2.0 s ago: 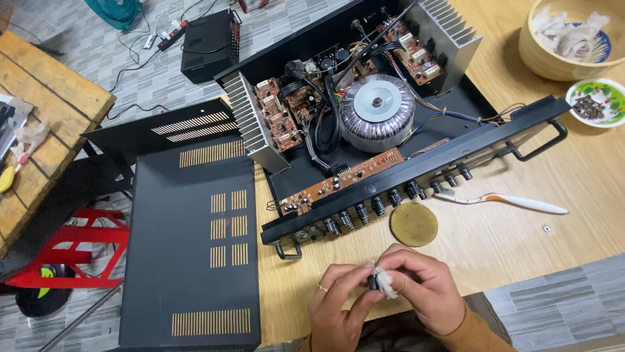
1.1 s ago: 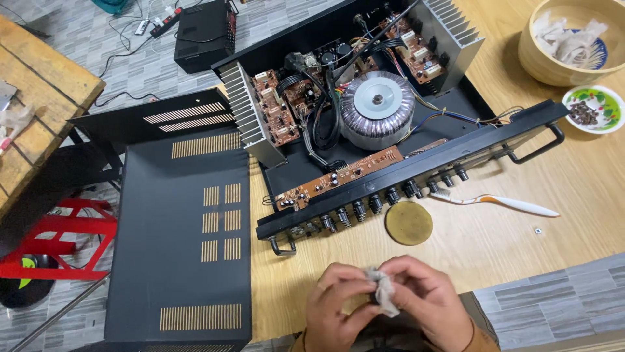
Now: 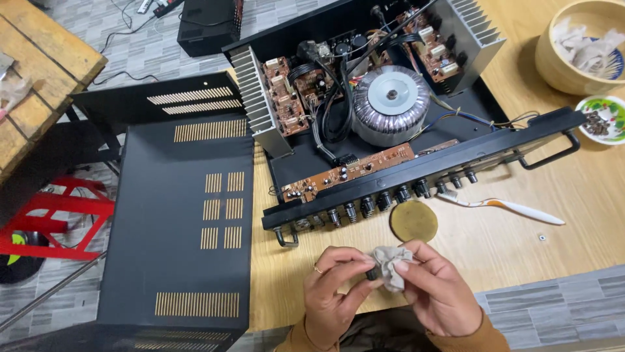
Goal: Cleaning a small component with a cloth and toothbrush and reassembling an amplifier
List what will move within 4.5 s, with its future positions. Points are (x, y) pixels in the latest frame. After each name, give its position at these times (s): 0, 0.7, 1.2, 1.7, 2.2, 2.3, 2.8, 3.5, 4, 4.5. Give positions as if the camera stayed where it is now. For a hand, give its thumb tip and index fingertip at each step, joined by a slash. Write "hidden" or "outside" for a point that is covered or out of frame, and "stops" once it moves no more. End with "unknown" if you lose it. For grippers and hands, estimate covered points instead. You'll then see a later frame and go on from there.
small black knob: (372, 274) (365, 268) (367, 277) (370, 287) (373, 296) (366, 283) hidden hidden hidden hidden
crumpled white cloth: (393, 266) (393, 266) (374, 267) (380, 275) (379, 276) (383, 270) (374, 280) (383, 291) (373, 281) (380, 282)
left hand: (378, 280)/(370, 262) (375, 278)/(364, 258) (371, 271)/(370, 263) (372, 278)/(375, 269) (380, 297)/(367, 286) (374, 286)/(359, 273) (368, 283)/(367, 276) (382, 294)/(372, 287) (369, 278)/(369, 271) (373, 281)/(367, 274)
right hand: (399, 264)/(397, 259) (403, 269)/(401, 250) (373, 283)/(382, 271) (377, 281)/(393, 281) (381, 278)/(392, 279) (392, 271)/(400, 270) (376, 291)/(380, 290) (378, 289)/(392, 289) (375, 285)/(380, 286) (374, 277)/(385, 278)

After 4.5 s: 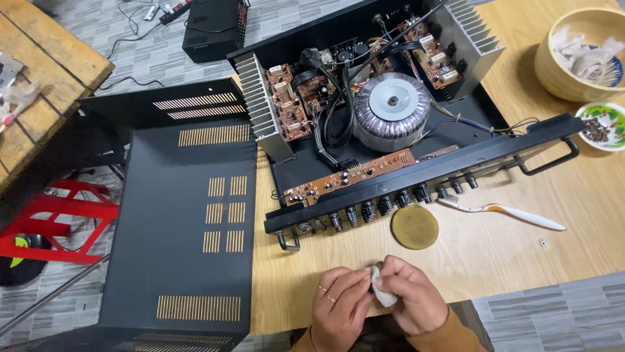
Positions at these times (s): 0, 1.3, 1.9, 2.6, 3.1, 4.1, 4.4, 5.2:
small black knob: hidden (359, 287) hidden hidden hidden (370, 286) (352, 274) (351, 274)
crumpled white cloth: (381, 287) (370, 287) (369, 291) (375, 287) (374, 290) (379, 280) (389, 251) (461, 237)
left hand: (373, 286)/(368, 278) (361, 288)/(356, 278) (362, 287)/(360, 281) (362, 289)/(368, 280) (370, 288)/(369, 280) (375, 287)/(366, 278) (359, 275)/(347, 266) (358, 277)/(351, 265)
right hand: (375, 282)/(386, 283) (372, 285)/(378, 286) (369, 294)/(364, 280) (370, 291)/(368, 287) (373, 292)/(378, 295) (377, 275)/(382, 276) (399, 264)/(402, 254) (470, 244)/(483, 241)

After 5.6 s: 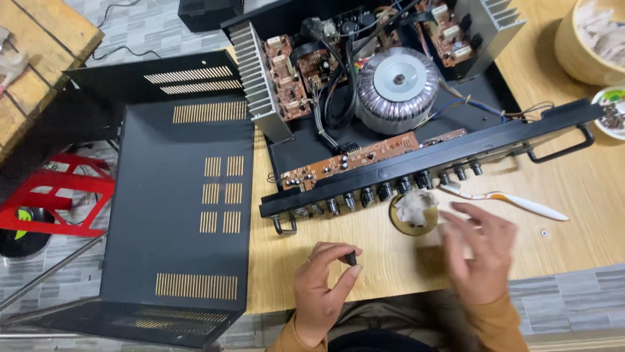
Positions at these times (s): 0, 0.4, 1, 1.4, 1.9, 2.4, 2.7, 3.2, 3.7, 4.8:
small black knob: (351, 258) (344, 260) (334, 266) (327, 255) (325, 267) (323, 253) (316, 245) (309, 240) (329, 263) (334, 273)
white and orange toothbrush: (504, 197) (521, 200) (368, 292) (357, 302) (364, 299) (360, 295) (357, 295) (359, 299) (363, 292) (368, 302)
left hand: (359, 264)/(354, 249) (351, 268)/(352, 252) (339, 274)/(345, 264) (328, 261)/(339, 256) (327, 273)/(342, 259) (325, 264)/(338, 252) (315, 258)/(324, 241) (310, 253)/(326, 248) (328, 270)/(345, 257) (332, 279)/(350, 271)
right hand: (448, 229)/(442, 214) (547, 233)/(542, 219) (371, 300)/(363, 275) (358, 307)/(350, 286) (364, 297)/(358, 281) (360, 299)/(355, 276) (358, 297)/(352, 280) (365, 301)/(359, 281) (365, 296)/(354, 278) (368, 303)/(358, 287)

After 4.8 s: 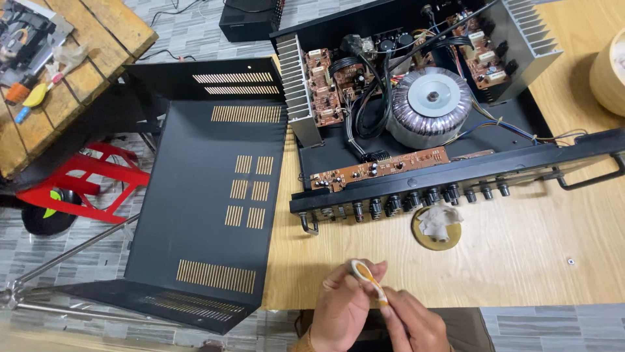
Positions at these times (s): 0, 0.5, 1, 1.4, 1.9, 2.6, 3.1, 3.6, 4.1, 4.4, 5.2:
small black knob: (353, 275) (335, 256) (353, 271) (359, 283) (355, 273) (354, 270) (378, 290) (367, 285) (366, 281) (353, 262) (347, 261)
white and orange toothbrush: (385, 306) (388, 313) (392, 315) (396, 318) (386, 314) (386, 308) (398, 273) (384, 275) (382, 275) (396, 286) (381, 303)
left hand: (351, 279)/(369, 275) (332, 266)/(346, 251) (357, 279)/(362, 262) (371, 289)/(374, 277) (364, 278)/(370, 268) (355, 271)/(364, 265) (386, 297)/(387, 280) (373, 295)/(378, 278) (368, 288)/(375, 275) (349, 268)/(360, 259) (354, 266)/(365, 258)
right hand: (385, 308)/(375, 291) (389, 313)/(379, 302) (391, 317)/(382, 305) (394, 317)/(382, 304) (386, 315)/(375, 302) (390, 313)/(380, 299) (380, 294)/(375, 293) (371, 291)/(368, 289) (370, 286)/(365, 287) (392, 293)/(368, 282) (382, 305)/(374, 294)

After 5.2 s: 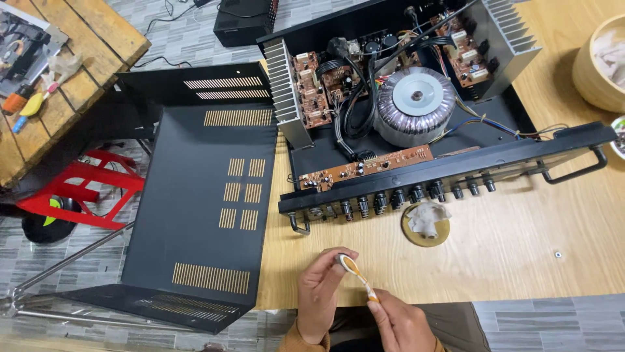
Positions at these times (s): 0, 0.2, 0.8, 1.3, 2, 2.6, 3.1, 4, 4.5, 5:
small black knob: (339, 260) (341, 259) (348, 259) (349, 259) (347, 260) (321, 254) (332, 259) (365, 290) (345, 274) (329, 268)
white and orange toothbrush: (374, 301) (375, 302) (375, 291) (373, 290) (377, 293) (375, 315) (366, 302) (385, 271) (385, 298) (386, 314)
left hand: (345, 264)/(356, 257) (347, 263)/(356, 254) (352, 267)/(358, 258) (352, 267)/(354, 256) (346, 265)/(354, 256) (315, 262)/(330, 250) (333, 267)/(345, 266) (368, 297)/(371, 276) (345, 279)/(354, 266) (334, 273)/(338, 259)
right hand: (375, 303)/(368, 292) (375, 306)/(367, 306) (373, 294)/(375, 307) (372, 295)/(378, 309) (380, 298)/(379, 308) (372, 318)/(377, 328) (364, 307)/(360, 306) (368, 290)/(375, 295) (386, 304)/(366, 306) (385, 317)/(378, 325)

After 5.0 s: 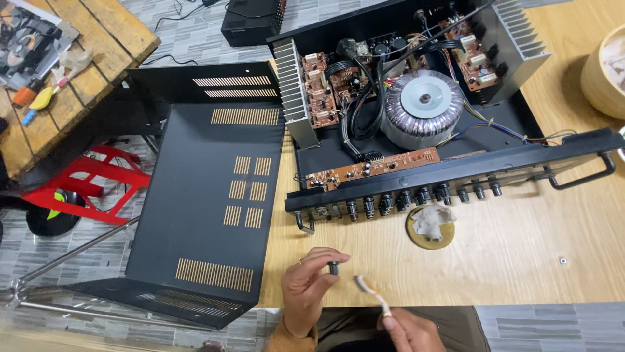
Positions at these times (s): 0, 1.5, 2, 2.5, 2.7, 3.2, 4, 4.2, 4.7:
small black knob: (333, 268) (344, 271) (324, 254) (343, 270) (337, 267) (343, 278) (330, 278) (323, 267) (314, 257)
white and orange toothbrush: (388, 317) (379, 298) (385, 300) (384, 293) (389, 301) (454, 263) (439, 295) (491, 278) (412, 243)
left hand: (338, 274)/(342, 259) (353, 275)/(361, 267) (326, 261)/(333, 252) (349, 276)/(352, 264) (343, 274)/(348, 259) (347, 284)/(352, 272) (342, 284)/(343, 274) (326, 271)/(329, 259) (319, 262)/(315, 252)
right hand: (387, 319)/(380, 328) (377, 302)/(373, 309) (385, 306)/(376, 300) (384, 298)/(382, 308) (390, 307)/(384, 316) (458, 274)/(453, 258) (432, 305)/(434, 306) (491, 294)/(496, 279) (426, 262)/(434, 256)

